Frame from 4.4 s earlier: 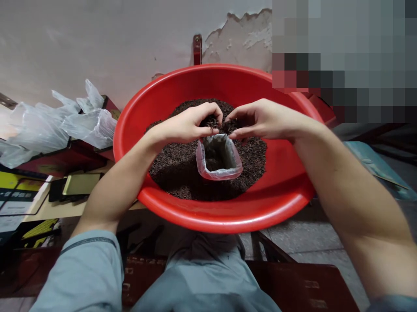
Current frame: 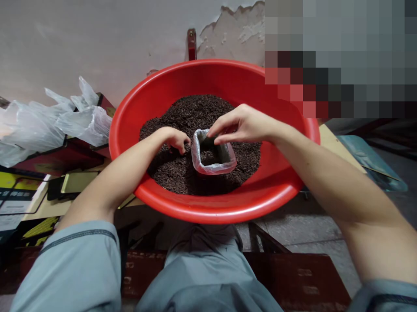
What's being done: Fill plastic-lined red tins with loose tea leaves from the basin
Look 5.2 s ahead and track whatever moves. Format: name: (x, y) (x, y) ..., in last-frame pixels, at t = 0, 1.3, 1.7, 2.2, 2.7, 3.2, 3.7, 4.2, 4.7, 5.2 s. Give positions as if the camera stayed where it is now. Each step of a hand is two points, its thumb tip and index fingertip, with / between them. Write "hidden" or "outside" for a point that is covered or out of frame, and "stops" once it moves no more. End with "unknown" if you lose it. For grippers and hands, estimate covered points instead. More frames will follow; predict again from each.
left hand: (182, 154)/(190, 147) (188, 157)/(192, 148) (184, 158)/(189, 154) (206, 128)/(211, 118) (210, 130)/(222, 120) (188, 151)/(184, 132) (186, 163)/(188, 150) (200, 121)/(204, 115) (205, 132)/(211, 120) (211, 136)/(220, 123)
right hand: (214, 142)/(211, 139) (220, 160)/(220, 154) (226, 156)/(227, 157) (215, 127)/(215, 117) (221, 121)/(216, 120) (219, 155)/(212, 139) (219, 164)/(219, 160) (224, 115)/(217, 109) (210, 134)/(202, 132) (214, 134)/(209, 138)

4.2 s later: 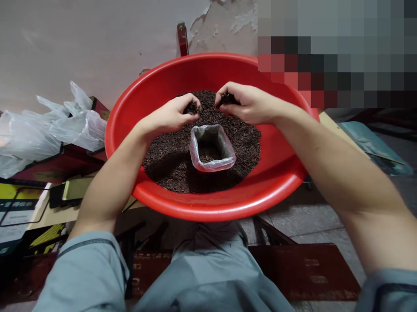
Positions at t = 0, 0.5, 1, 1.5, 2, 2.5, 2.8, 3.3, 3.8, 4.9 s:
left hand: (196, 118)/(200, 111) (202, 129)/(208, 117) (208, 133)/(216, 118) (201, 100)/(205, 93) (194, 154)/(190, 144) (184, 160)/(185, 147) (184, 124)/(185, 113) (201, 112)/(203, 98) (218, 138)/(224, 138) (205, 158)/(208, 157)
right hand: (220, 109)/(212, 104) (207, 130)/(198, 129) (211, 130)/(207, 134) (230, 138)/(225, 118) (219, 159)/(216, 150) (221, 148)/(219, 144) (225, 114)/(220, 107) (208, 111)/(211, 113) (225, 124)/(223, 125) (225, 139)/(223, 136)

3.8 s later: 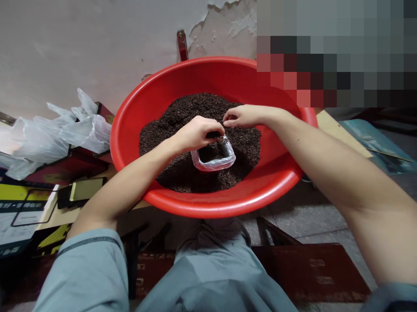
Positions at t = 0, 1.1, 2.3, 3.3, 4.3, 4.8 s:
left hand: (217, 139)/(223, 139) (205, 158)/(209, 157) (212, 147)/(211, 150) (208, 165)/(208, 157) (202, 172)/(210, 171) (203, 171)/(207, 170)
right hand: (224, 125)/(223, 126) (225, 140)/(223, 137) stops

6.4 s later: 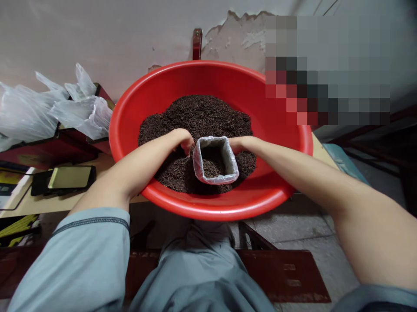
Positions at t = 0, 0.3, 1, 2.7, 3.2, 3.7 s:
plastic-lined red tin: (215, 161) (215, 161) (215, 161) (205, 122) (215, 105) (225, 86)

